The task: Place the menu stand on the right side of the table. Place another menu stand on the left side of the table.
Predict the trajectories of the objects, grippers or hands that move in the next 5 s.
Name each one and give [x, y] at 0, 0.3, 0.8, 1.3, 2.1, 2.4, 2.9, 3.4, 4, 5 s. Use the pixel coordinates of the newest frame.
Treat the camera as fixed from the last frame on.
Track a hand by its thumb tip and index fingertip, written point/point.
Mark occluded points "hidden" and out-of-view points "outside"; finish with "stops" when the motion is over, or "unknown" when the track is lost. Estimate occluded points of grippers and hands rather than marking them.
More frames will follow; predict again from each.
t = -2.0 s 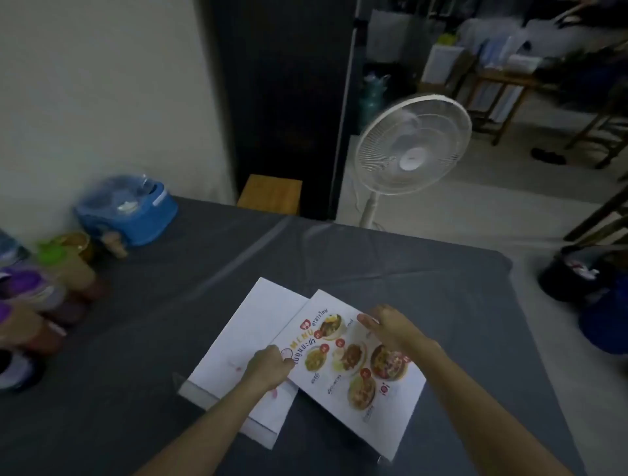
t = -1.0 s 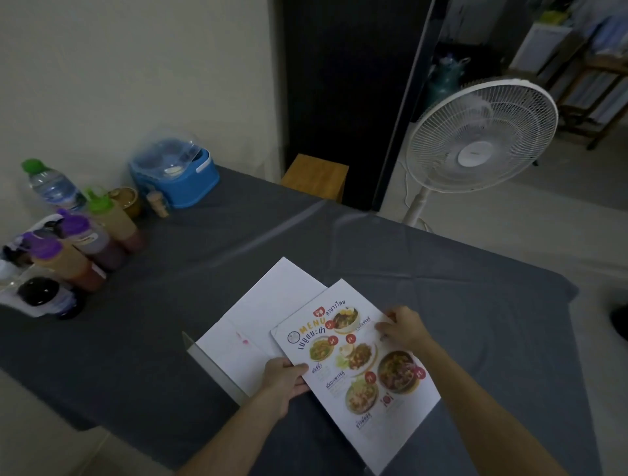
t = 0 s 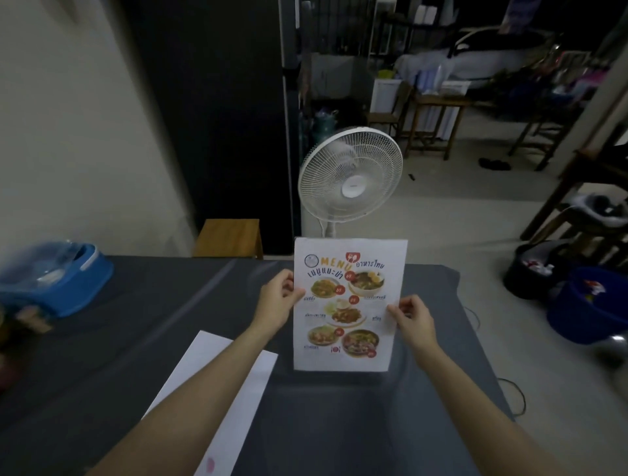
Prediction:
Chinese food menu stand: [214, 402] [214, 402] [214, 402] [214, 402] [214, 402] [214, 402] [200, 415] [202, 417] [145, 395] [155, 343]
left hand: [302, 289]/[298, 287] [298, 294]/[295, 292] [298, 303]/[295, 300] [295, 345]/[284, 330] [160, 401]/[167, 374] [153, 411]/[155, 391] [163, 400]/[157, 394] [168, 408]/[164, 389] [175, 373]/[190, 365] [92, 333]/[113, 326]
right hand: [391, 306]/[397, 310] [384, 306]/[390, 310] [384, 313]/[390, 317] [378, 359]/[387, 355] [227, 422]/[251, 387] [216, 434]/[243, 412] [241, 421]/[250, 422] [260, 396]/[261, 410] [205, 348]/[190, 352] [216, 329]/[218, 330]

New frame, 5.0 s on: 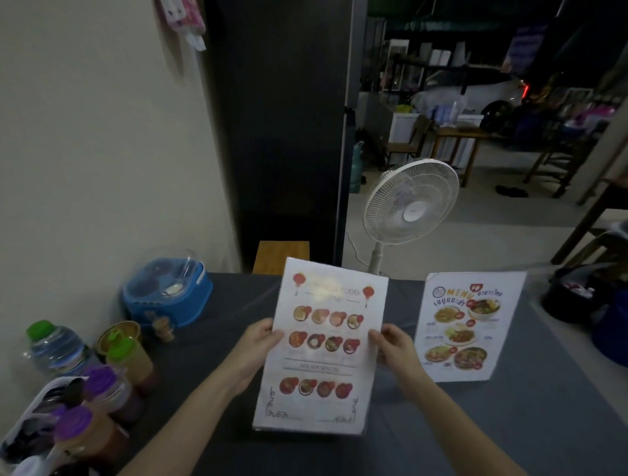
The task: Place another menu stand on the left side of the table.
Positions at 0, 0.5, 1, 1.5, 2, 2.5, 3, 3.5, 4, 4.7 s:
Chinese food menu stand: [323, 345] [336, 331] [339, 336] [340, 338] [317, 315] [252, 266] [239, 257] stops
left hand: [285, 333]/[295, 328] [299, 323]/[303, 319] [301, 332]/[306, 325] [301, 312]/[303, 308] [276, 288]/[278, 284] [213, 240]/[215, 236] [205, 238]/[207, 237] [205, 240]/[206, 241] [207, 245]/[207, 242] [262, 309]/[253, 288]
right hand: [371, 334]/[368, 335] [380, 317]/[379, 319] [382, 316]/[380, 313] [385, 310]/[382, 309] [361, 282]/[359, 283] [288, 239]/[286, 241] [270, 233]/[269, 234] [269, 235]/[268, 237] [272, 240]/[276, 239] [277, 303]/[288, 292]

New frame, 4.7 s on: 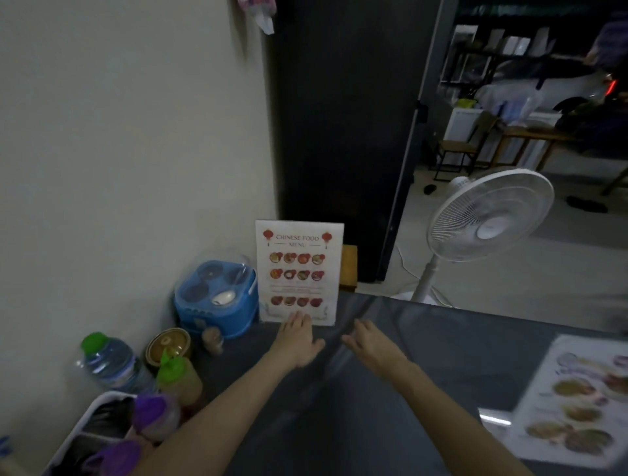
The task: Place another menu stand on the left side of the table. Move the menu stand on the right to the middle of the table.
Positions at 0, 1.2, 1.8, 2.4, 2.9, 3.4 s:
Thai food menu stand: [581, 406] [581, 406] [567, 403] [560, 401] [588, 392] [609, 335]
left hand: [326, 341]/[314, 312] [513, 456]/[477, 399] [580, 420]/[539, 388] [559, 386]/[548, 380] [582, 358]/[592, 361] [600, 298]/[608, 299]
right hand: [346, 339]/[355, 323] outside outside outside outside outside

